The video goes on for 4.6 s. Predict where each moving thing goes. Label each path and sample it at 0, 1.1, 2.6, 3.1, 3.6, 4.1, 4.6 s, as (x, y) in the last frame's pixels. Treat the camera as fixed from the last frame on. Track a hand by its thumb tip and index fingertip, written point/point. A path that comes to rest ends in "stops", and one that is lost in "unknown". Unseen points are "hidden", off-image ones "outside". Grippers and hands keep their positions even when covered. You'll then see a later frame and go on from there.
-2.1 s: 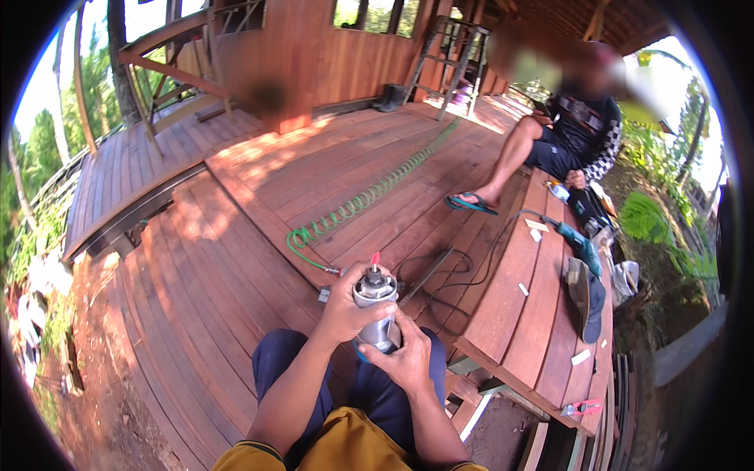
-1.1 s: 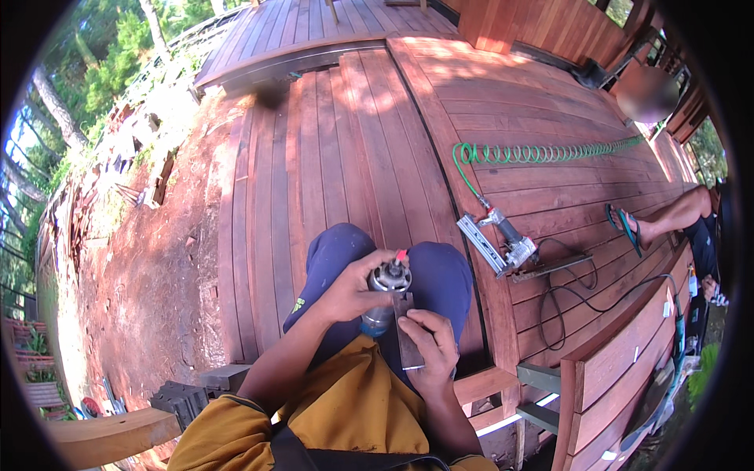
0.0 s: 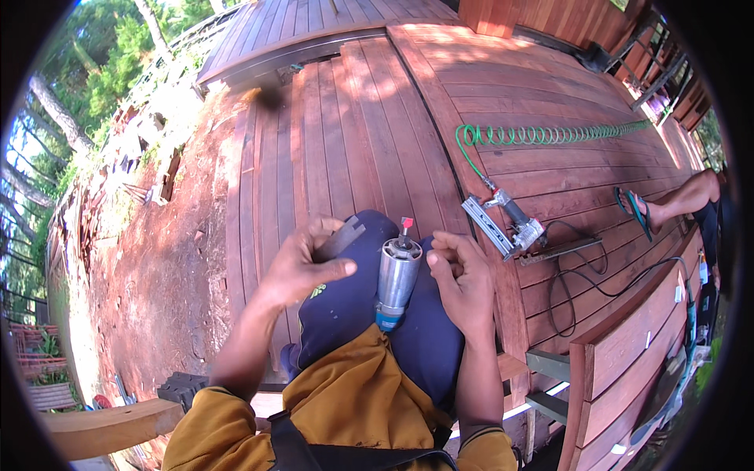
silver and blue trim router: (397, 277) (391, 285) (358, 293) stops
small flat metal spanner: (338, 240) (380, 246) (331, 262) (342, 264) (341, 269) (340, 269) (330, 258)
long steel bar wrench: (562, 251) (562, 251) (493, 227) (357, 235) (359, 246) (360, 239) (437, 265)
left hand: (356, 258)/(359, 237) (383, 261)/(380, 240) (349, 277)/(347, 257) (346, 276)/(344, 264) (350, 279)/(348, 256) (347, 277)/(340, 261) (342, 274)/(345, 258)
right hand: (430, 259)/(435, 236) (409, 233)/(402, 226) (470, 239)/(469, 224) (371, 264)/(362, 248) (370, 271)/(369, 254) (372, 263)/(369, 239) (432, 253)/(418, 241)

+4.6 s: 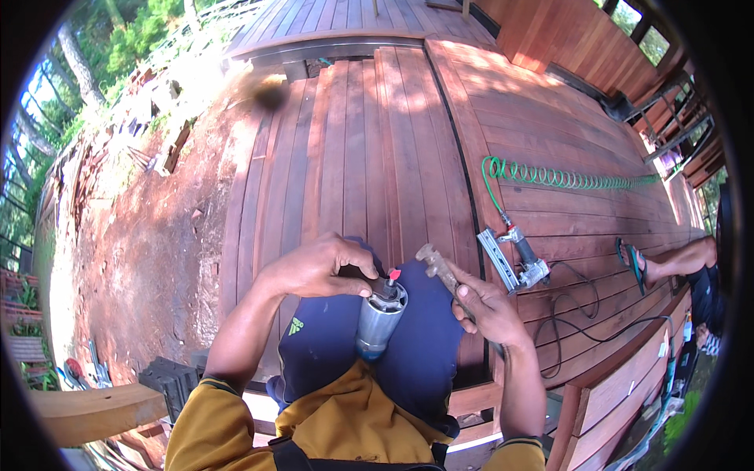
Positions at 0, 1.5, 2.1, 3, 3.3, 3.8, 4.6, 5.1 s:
silver and blue trim router: (379, 320) (413, 342) (409, 344) (412, 337) (409, 334) (401, 335) (404, 335) (401, 326)
small flat metal spanner: (357, 277) hidden (396, 326) (402, 325) (400, 323) (376, 330) (388, 339) (401, 340)
long steel bar wrench: (464, 300) (475, 393) (459, 410) (456, 400) (455, 400) (451, 397) (453, 401) (439, 397)
left hand: (368, 295)/(372, 279) (411, 338)/(408, 317) (407, 343)/(395, 320) (410, 337)/(398, 317) (404, 335)/(393, 309) (384, 331)/(355, 339) (401, 335)/(378, 365) (405, 338)/(404, 370)
right hand: (458, 286)/(443, 270) (461, 369)/(457, 336) (438, 378)/(443, 336) (442, 378)/(449, 333) (436, 378)/(446, 334) (434, 378)/(439, 332) (441, 382)/(446, 336) (432, 378)/(443, 333)

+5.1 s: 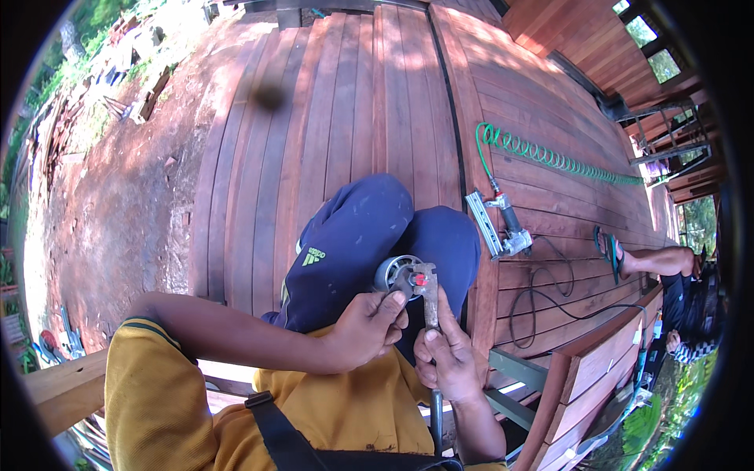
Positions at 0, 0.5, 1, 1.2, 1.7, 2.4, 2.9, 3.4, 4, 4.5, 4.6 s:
silver and blue trim router: (398, 277) (397, 276) (397, 279) (397, 277) (395, 282) (394, 280) (394, 279) (399, 287) (398, 288) (415, 297) (415, 300)
small flat metal spanner: (397, 292) (399, 288) (390, 300) (391, 296) (369, 274) (371, 273) (371, 283) (361, 306) (389, 309) (409, 332) (411, 331)
long steel bar wrench: (434, 356) (424, 358) (425, 359) (428, 357) (452, 340) (421, 369) (420, 362) (434, 357) (436, 357) (438, 353) (441, 353)
left hand: (403, 290)/(400, 325) (404, 295)/(409, 329) (398, 293)/(391, 330) (404, 290)/(391, 326) (387, 279)/(343, 289) (383, 280)/(339, 288) (386, 281)/(352, 305) (386, 258)/(359, 335) (413, 325)/(373, 342) (435, 342)/(421, 371) (437, 337)/(418, 374)
right hand: (426, 335)/(437, 288) (422, 334)/(434, 290) (433, 330)/(416, 307) (434, 327)/(413, 309) (444, 313)/(431, 282) (408, 343)/(411, 301) (407, 342)/(419, 298) (427, 329)/(422, 288) (428, 346)/(426, 300) (437, 362)/(440, 322) (440, 360)/(440, 322)

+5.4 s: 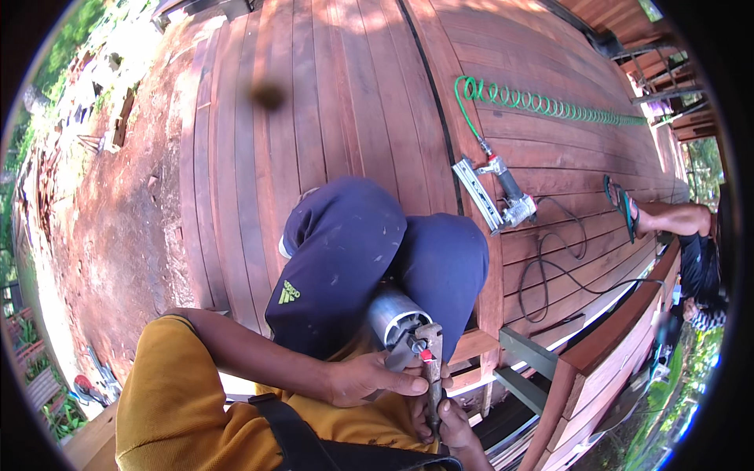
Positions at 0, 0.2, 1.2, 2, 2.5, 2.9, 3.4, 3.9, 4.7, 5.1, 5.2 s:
silver and blue trim router: (398, 320) (409, 316) (413, 311) (406, 311) (405, 305) (396, 302) (389, 309) (382, 308) (401, 310) stops
small flat metal spanner: (399, 357) (409, 352) (417, 350) (412, 370) (408, 367) (397, 364) (363, 343) (356, 337) (375, 344) (381, 345) (380, 349)
long steel bar wrench: (434, 397) (438, 392) (422, 393) (421, 406) (427, 390) (425, 383) (450, 374) (430, 383) (442, 380) stops
left hand: (421, 386)/(444, 373) (433, 379)/(448, 369) (452, 372)/(446, 374) (394, 313)/(443, 370) (393, 308)/(446, 355) (387, 316)/(420, 355) (377, 321)/(356, 361) (380, 319)/(349, 356) (393, 322)/(369, 365) (403, 317)/(371, 371) (403, 315)/(371, 373)
right hand: (450, 402)/(419, 386) (454, 399)/(417, 379) (441, 401)/(411, 428) (429, 353)/(428, 337) (443, 375)/(475, 335) (415, 406)/(426, 372) (443, 388)/(450, 355) (426, 397)/(435, 361) (437, 400)/(444, 362) stops

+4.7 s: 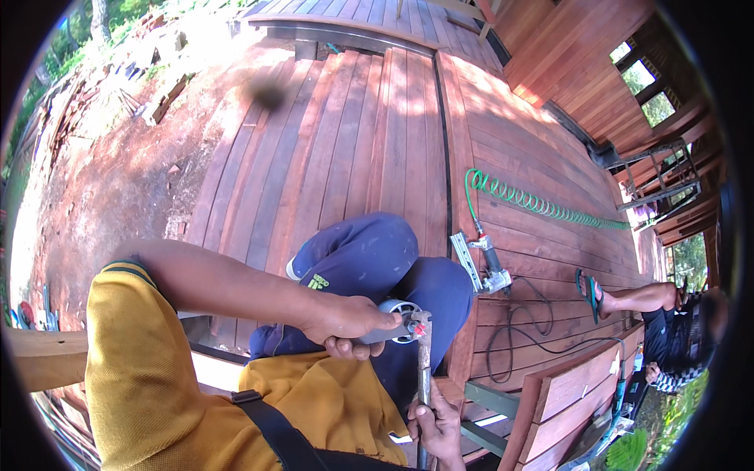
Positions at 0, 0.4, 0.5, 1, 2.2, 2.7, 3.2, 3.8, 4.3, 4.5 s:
silver and blue trim router: (401, 320) (403, 319) (398, 322) (396, 323) (378, 358) (374, 356) (372, 318) (492, 365) (379, 304) (379, 304)
small flat metal spanner: (382, 333) (387, 334) (385, 337) (361, 355) (370, 382) (365, 379) (364, 324) (504, 388) (557, 453) (605, 444)
long steel bar wrench: (424, 389) (424, 390) (422, 390) (422, 397) (410, 399) (404, 398) (409, 373) (519, 412) (553, 470) outside
left hand: (401, 317)/(372, 352) (409, 314)/(375, 355) (408, 313)/(374, 357) (411, 338)/(419, 379) (372, 397)/(363, 414) (377, 393)/(389, 399) (363, 332)/(356, 357) (512, 389)/(541, 329) (379, 267)/(390, 225) (365, 318)/(391, 265)
right hand: (417, 408)/(428, 372) (416, 407)/(426, 373) (417, 409)/(426, 375) (423, 406)/(410, 388) (407, 409)/(391, 427) (396, 411)/(388, 429) (410, 379)/(387, 400) (501, 414)/(513, 376) (566, 459)/(560, 447) (596, 438)/(588, 437)

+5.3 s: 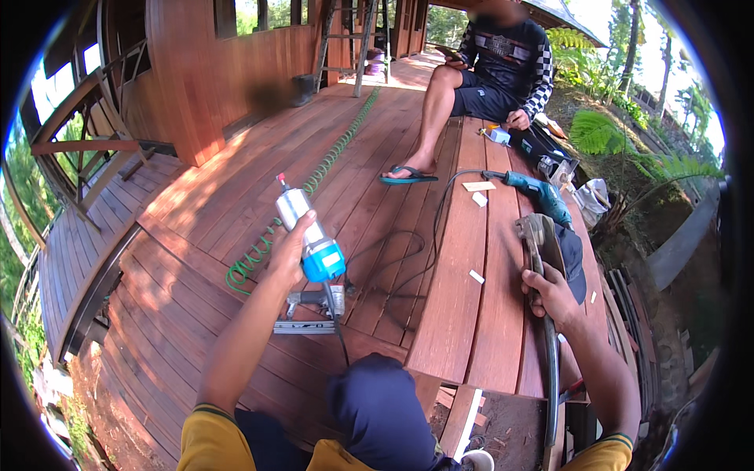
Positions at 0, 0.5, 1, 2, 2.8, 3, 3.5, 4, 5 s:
silver and blue trim router: (309, 233) (379, 250) (379, 251) (369, 231) (377, 236) (377, 219) (385, 115) (398, 60) (499, 151)
long steel bar wrench: (545, 320) (547, 306) (549, 297) (553, 339) (515, 250) stops
left hand: (311, 216)/(309, 219) (391, 242)/(373, 241) (391, 245)/(366, 241) (258, 357)/(258, 349) (389, 263)/(364, 254) (379, 262)/(363, 249) (382, 249)/(384, 221) (388, 211)/(394, 177) (479, 182)/(476, 160)
right hand: (526, 272)/(526, 275) (524, 282)/(528, 278) (526, 286)/(532, 282) (526, 302)/(532, 295) (507, 231)/(525, 221) (465, 209)/(465, 211) (402, 177)/(410, 184) (420, 136)/(429, 150) (482, 365)/(476, 379)

